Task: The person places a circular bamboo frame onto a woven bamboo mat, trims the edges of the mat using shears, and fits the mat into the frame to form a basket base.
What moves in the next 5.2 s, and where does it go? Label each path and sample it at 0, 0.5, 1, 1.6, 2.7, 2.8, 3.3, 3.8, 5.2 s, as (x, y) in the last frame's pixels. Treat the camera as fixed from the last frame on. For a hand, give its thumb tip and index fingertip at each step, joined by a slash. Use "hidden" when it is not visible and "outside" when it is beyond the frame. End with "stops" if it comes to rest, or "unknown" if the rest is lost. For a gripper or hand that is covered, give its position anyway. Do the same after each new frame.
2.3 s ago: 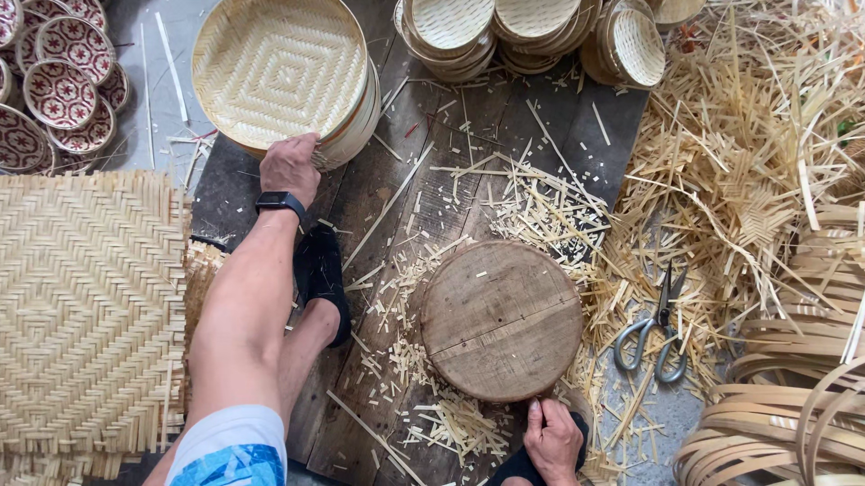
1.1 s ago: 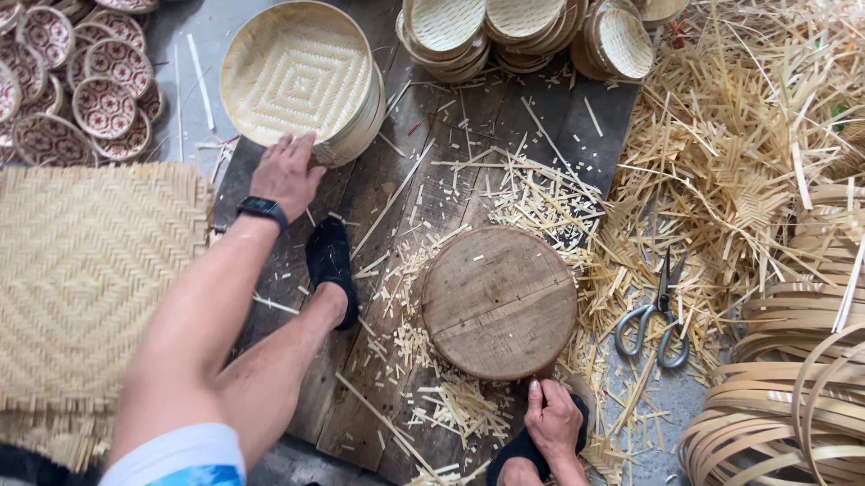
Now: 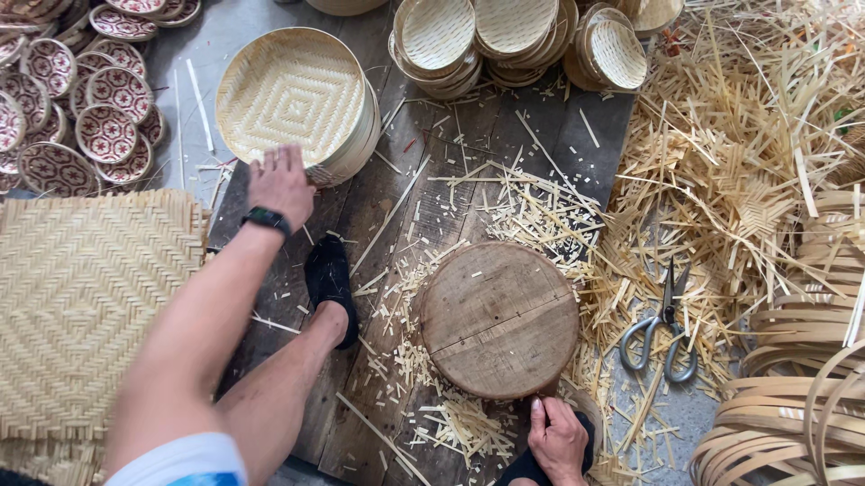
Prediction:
square woven bamboo mat: (84, 313) (63, 328) (364, 207) (491, 314) (502, 310) (497, 310) (502, 309) (510, 330) (506, 338)
circular bamboo hoop: hidden hidden hidden outside outside outside outside outside (530, 357)
left hand: (308, 187)/(288, 142) (255, 257)/(229, 210) (395, 319)/(413, 293) (424, 303)/(403, 284) (437, 319)/(431, 312) (422, 303)/(415, 292) (433, 301)/(401, 270) (435, 298)/(399, 266) (418, 258)/(424, 282)
right hand: (536, 401)/(542, 406) (536, 401)/(541, 409) (572, 382)/(557, 380) (561, 358)/(564, 355) (485, 361)/(500, 323) (484, 360)/(498, 322) (727, 389)/(779, 388) outside (650, 316)/(640, 282)

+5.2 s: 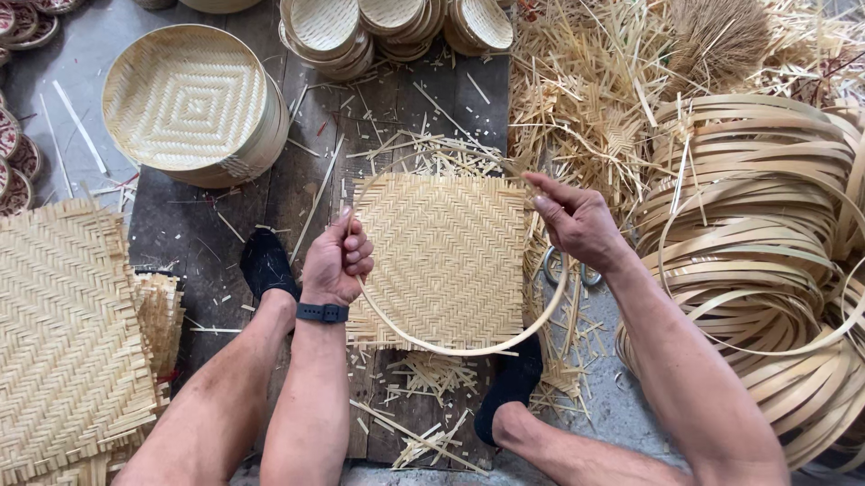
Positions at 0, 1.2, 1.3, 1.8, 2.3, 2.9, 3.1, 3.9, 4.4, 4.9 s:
square woven bamboo mat: (438, 261) (438, 261) (438, 261) (438, 261) (438, 261) (438, 261) (438, 261) (438, 261) (438, 261) (463, 253)
circular bamboo hoop: (457, 252) (466, 306) (465, 303) (446, 229) (430, 218) (431, 252) (430, 251) (435, 256) (433, 262) (456, 273)
left hand: (345, 210)/(355, 229) (396, 230)/(397, 257) (395, 227)/(396, 253) (337, 211)/(357, 233) (331, 227)/(346, 221) (358, 257)/(353, 251) (358, 259)/(353, 252) (365, 259)/(357, 249) (367, 261)/(358, 254) (455, 200)/(455, 188)
right hand: (539, 201)/(527, 179) (443, 223)/(480, 237) (455, 218)/(483, 229) (548, 186)/(536, 214) (519, 218)/(517, 213) (500, 252)/(507, 237) (499, 252)/(506, 239) (505, 255)/(509, 251) (506, 259)/(511, 255) (429, 337)/(429, 288)

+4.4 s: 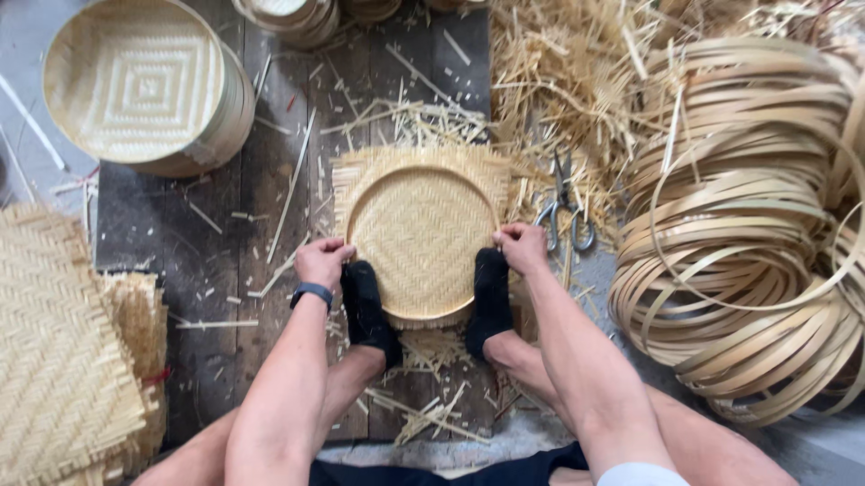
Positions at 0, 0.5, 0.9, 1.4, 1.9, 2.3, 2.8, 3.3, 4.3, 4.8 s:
square woven bamboo mat: (422, 236) (449, 234) (458, 222) (448, 225) (445, 236) (437, 248) (439, 254) (436, 263) (424, 232) (424, 228)
circular bamboo hoop: (422, 243) (444, 255) (444, 246) (436, 243) (436, 249) (432, 257) (436, 259) (436, 268) (424, 233) (424, 228)
left hand: (352, 247)/(342, 240) (440, 177)/(439, 163) (442, 162)/(439, 158) (441, 160)/(439, 156) (445, 158)/(427, 173) (444, 163)/(428, 180) (436, 164)/(425, 179) (380, 195)/(381, 212) (330, 237)/(324, 244) (310, 221)/(332, 227)
right hand: (496, 235)/(502, 230) (422, 321)/(419, 271) (411, 312)/(421, 268) (450, 176)/(453, 162) (477, 168)/(477, 171) (488, 177)/(483, 207) (456, 158)/(462, 166) (397, 170)/(431, 192) (546, 242)/(554, 240) (533, 207)/(509, 220)

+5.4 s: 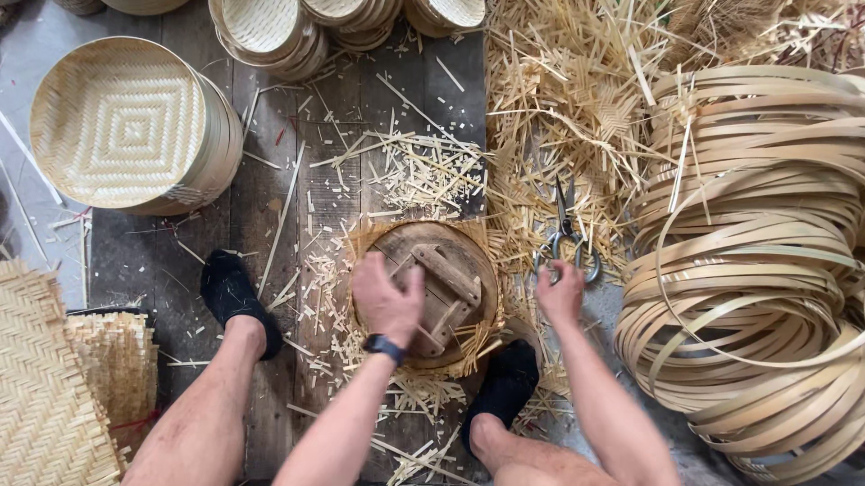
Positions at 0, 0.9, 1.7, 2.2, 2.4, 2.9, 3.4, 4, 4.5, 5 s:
round wooden mold: (426, 293) (410, 285) (411, 291) stops
metal shears: (565, 236) (515, 287) (514, 288) (511, 284) (483, 260) (478, 258) (484, 258) (492, 264) (486, 268) (489, 270)
left hand: (415, 266)/(374, 254) (450, 308)/(438, 255) (432, 334)/(452, 283) (453, 324)/(437, 272) (459, 309)/(423, 269) (446, 327)/(423, 274) (434, 345)/(433, 284) (415, 351)/(431, 297) (454, 315)/(420, 261) (446, 335)/(438, 271)
right hand: (540, 270)/(554, 265) (508, 297)/(534, 283) (521, 290)/(529, 282) (517, 287)/(531, 281) (494, 280)/(512, 261) (489, 273)/(510, 262) (492, 270)/(512, 261) (513, 274)/(518, 272) (509, 277)/(515, 274) (515, 281)/(518, 274)

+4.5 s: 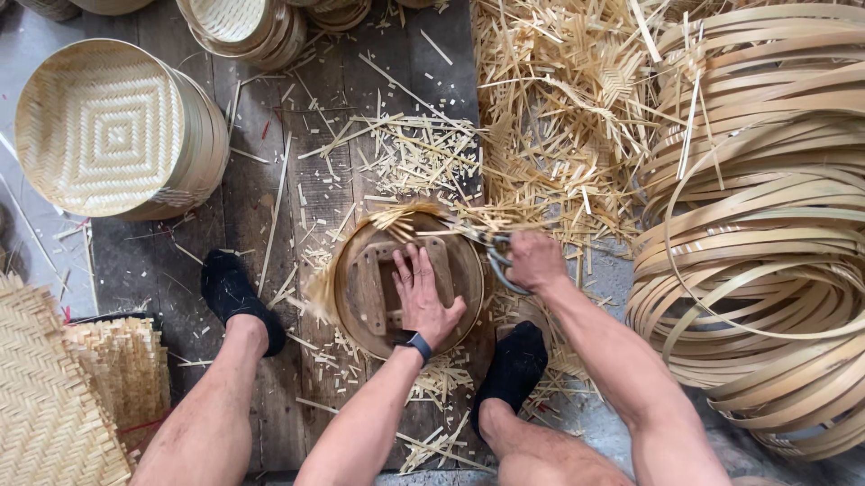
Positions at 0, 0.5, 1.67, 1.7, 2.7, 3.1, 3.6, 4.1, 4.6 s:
metal shears: (492, 246) (496, 248) (499, 256) (499, 253) (494, 247) (509, 254) (509, 254) (507, 219) (563, 224)
left hand: (460, 298)/(419, 245) (452, 319)/(438, 255) (465, 296)/(425, 257) (465, 296)/(425, 257) (447, 335)/(438, 278) (431, 349)/(441, 289) (407, 346)/(438, 304) (414, 341)/(437, 308) (439, 214)/(430, 208)
right hand: (518, 254)/(524, 250) (524, 257)/(527, 250) (518, 270)/(531, 256) (512, 267)/(525, 251) (516, 253)/(526, 238) (518, 264)/(533, 250) (527, 268)/(536, 253) (522, 229)/(533, 229) (483, 273)/(494, 269)

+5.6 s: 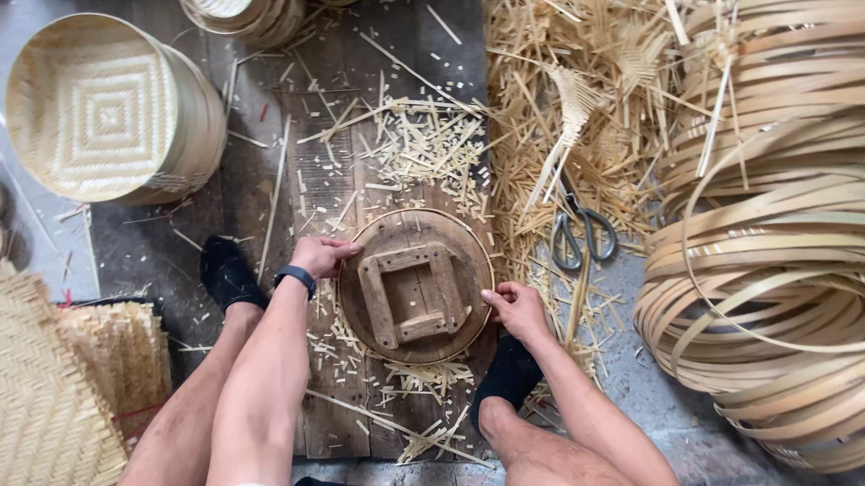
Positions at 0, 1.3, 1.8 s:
circular bamboo hoop: (415, 285) (432, 253) (413, 235)
round wooden mold: (415, 286) (432, 255) (423, 237)
left hand: (359, 247)/(353, 249) (408, 323)/(397, 322) (386, 296)/(365, 282)
right hand: (484, 292)/(491, 291) (502, 277)/(503, 272) (432, 263)/(430, 239)

